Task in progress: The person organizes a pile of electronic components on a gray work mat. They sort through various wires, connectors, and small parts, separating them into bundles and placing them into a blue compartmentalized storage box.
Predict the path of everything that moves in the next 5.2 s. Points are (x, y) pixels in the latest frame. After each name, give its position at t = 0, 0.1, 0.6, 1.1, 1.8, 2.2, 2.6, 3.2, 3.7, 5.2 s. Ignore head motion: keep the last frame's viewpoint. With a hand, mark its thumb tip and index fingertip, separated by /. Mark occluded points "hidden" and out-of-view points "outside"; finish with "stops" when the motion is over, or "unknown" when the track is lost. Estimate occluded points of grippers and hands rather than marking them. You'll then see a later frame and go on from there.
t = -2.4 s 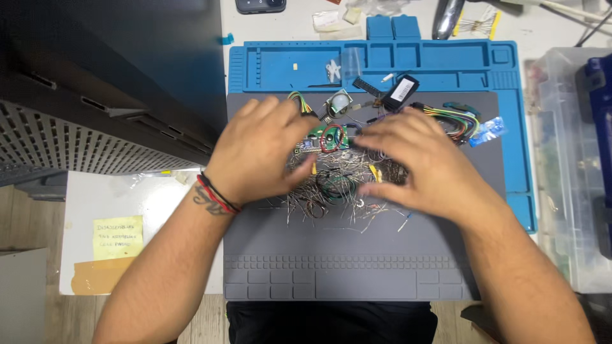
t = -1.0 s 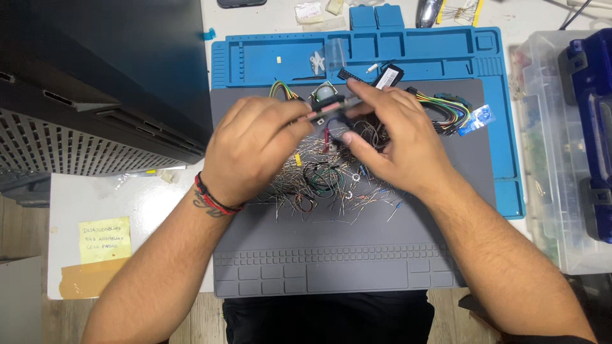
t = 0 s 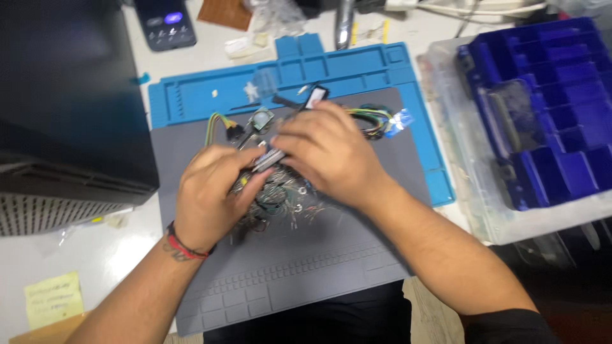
green circuit board: (265, 161) (272, 165) (577, 43) (563, 41) (561, 48) stops
white dome motion sensor: (261, 119) (261, 119) (261, 119) (261, 119) (261, 119) (261, 119) (261, 119) (261, 124) (277, 142) (349, 73)
left hand: (264, 171)/(262, 151) (265, 171)/(267, 155) (278, 188)/(268, 162) (272, 178)/(266, 155) (255, 159)/(246, 138) (222, 144)/(213, 112) (237, 150)/(229, 116) (261, 134)/(255, 119) (273, 152)/(271, 137) (248, 147)/(253, 140)
right hand: (279, 160)/(273, 140) (281, 161)/(280, 147) (573, 52)/(578, 36) (578, 37)/(572, 36) (565, 59)/(565, 43) (313, 122)/(304, 109) (287, 137)/(273, 105) (277, 148)/(267, 131) (276, 160)/(273, 123) (349, 78)/(351, 71)

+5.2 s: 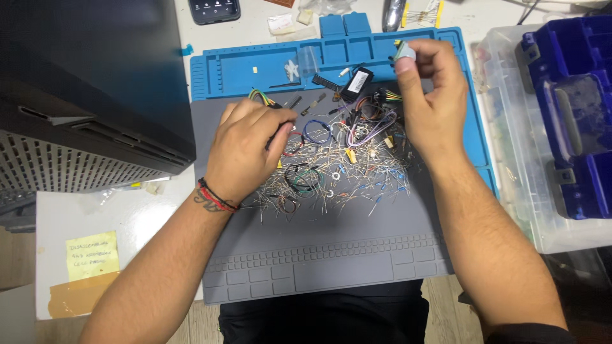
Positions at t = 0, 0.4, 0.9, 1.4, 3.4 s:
white dome motion sensor: (404, 54) (324, 127) stops
left hand: (288, 125)/(294, 119) (287, 125)/(293, 122) (290, 127)/(293, 121) (300, 130)/(295, 112) (310, 152)/(310, 137)
right hand: (404, 59)/(406, 52) (339, 115)/(338, 80) (370, 90)/(351, 81) (370, 80)/(366, 64) unknown

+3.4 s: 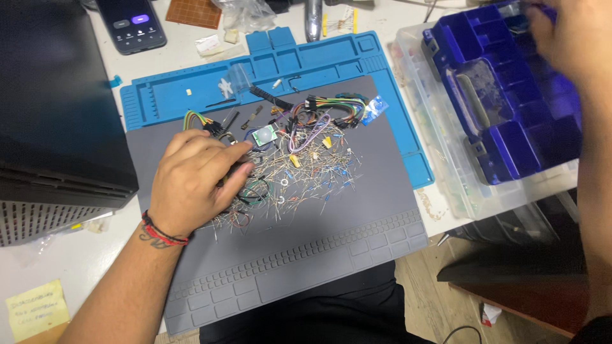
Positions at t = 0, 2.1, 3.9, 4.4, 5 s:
blue compartment storage box: (512, 91) (504, 102) (481, 70) (481, 70) (468, 71)
left hand: (250, 162)/(247, 148) (253, 167)/(251, 157) (252, 168)/(250, 155) (379, 118)/(361, 42) (384, 97)/(378, 34)

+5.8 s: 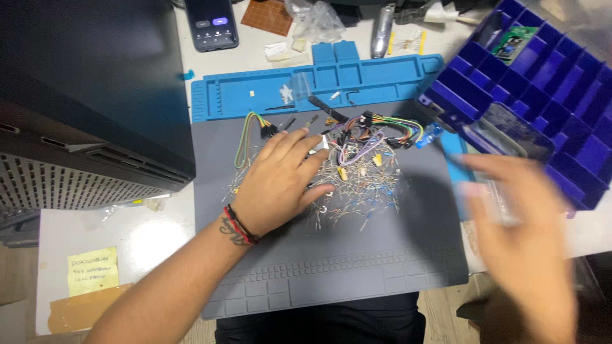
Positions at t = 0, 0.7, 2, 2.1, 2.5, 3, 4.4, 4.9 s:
white dome motion sensor: (319, 143) (319, 143) (315, 145) (312, 145) hidden hidden (246, 119) (277, 142)
multicolored jumper wire bundle: (394, 129) (366, 130) (366, 143) (366, 142) (365, 138) (364, 133) (373, 135) (371, 133)
left hand: (333, 190)/(327, 153) (324, 190)/(314, 154) (326, 194)/(316, 161) (325, 191)/(313, 159) (324, 187)/(307, 159) (318, 180)/(307, 160) (258, 120)/(247, 107) (280, 147)/(283, 131)
right hand: (482, 186)/(477, 160) (368, 149)/(374, 125) (370, 148)/(358, 132) (373, 145)/(360, 130) (371, 138)/(354, 127) (376, 132)/(359, 120) (380, 137)/(370, 132) (384, 135)/(373, 121)

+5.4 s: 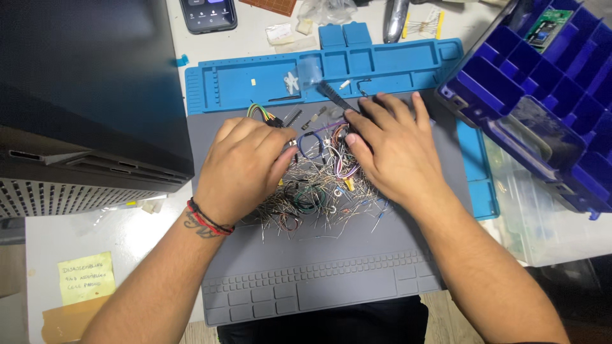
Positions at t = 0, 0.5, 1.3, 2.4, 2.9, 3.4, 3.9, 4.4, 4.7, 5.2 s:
black pin header strip: (336, 97) (342, 109) hidden hidden hidden hidden hidden hidden hidden hidden
multicolored jumper wire bundle: hidden hidden hidden (399, 143) (399, 143) (399, 143) (379, 135) (388, 128) (404, 114) (405, 112)
left hand: (294, 151)/(293, 138) (301, 156)/(299, 144) (328, 102)/(327, 105) (336, 170)/(336, 169) (341, 184)/(336, 170) (333, 175)/(328, 162) (318, 160)/(324, 148) (331, 175)/(330, 166) (316, 156)/(316, 157) (326, 164)/(322, 160)
right hand: (350, 136)/(348, 114) (350, 138)/(353, 133) (361, 135)/(366, 115) (355, 157)/(353, 157) unknown

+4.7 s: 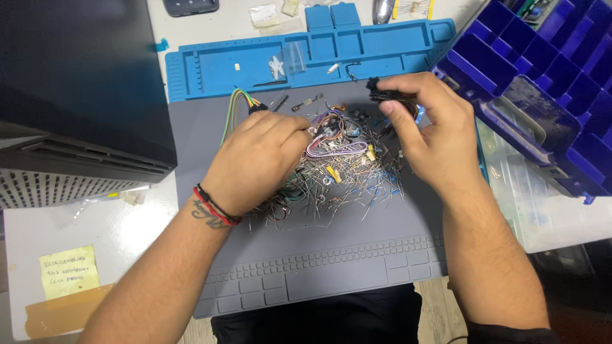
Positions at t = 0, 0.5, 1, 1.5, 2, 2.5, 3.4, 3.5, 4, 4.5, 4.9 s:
multicolored jumper wire bundle: (394, 96) (394, 93) (393, 95) (371, 111) (359, 107) hidden hidden hidden hidden hidden hidden
purple and white ribbon wire bundle: (337, 145) (334, 143) (320, 125) (313, 102) (300, 86) (300, 80) (297, 74) (301, 72) (325, 110) (333, 112) (337, 100)
coiled orange and brown wires: (332, 126) (332, 126) (332, 126) (332, 126) (332, 126) (329, 124) (342, 116) (347, 111) (343, 130) (346, 128) (355, 121)
left hand: (304, 143)/(304, 144) (315, 152)/(311, 147) (299, 134)/(298, 128) (288, 116)/(287, 103) (272, 102)/(273, 91) (272, 97)/(272, 88) (271, 98)/(270, 88) (276, 102)/(275, 93) (299, 122)/(301, 113) (313, 135)/(309, 111) (315, 138)/(314, 105)
right hand: (385, 100)/(382, 86) (389, 101)/(403, 89) (385, 99)/(400, 93) (370, 119)/(358, 104) (350, 136)/(354, 127) (332, 139)/(332, 127) (352, 120)/(359, 117) (356, 116)/(362, 111) (352, 131)/(356, 128) (358, 125)/(359, 123) (371, 117)/(373, 113)

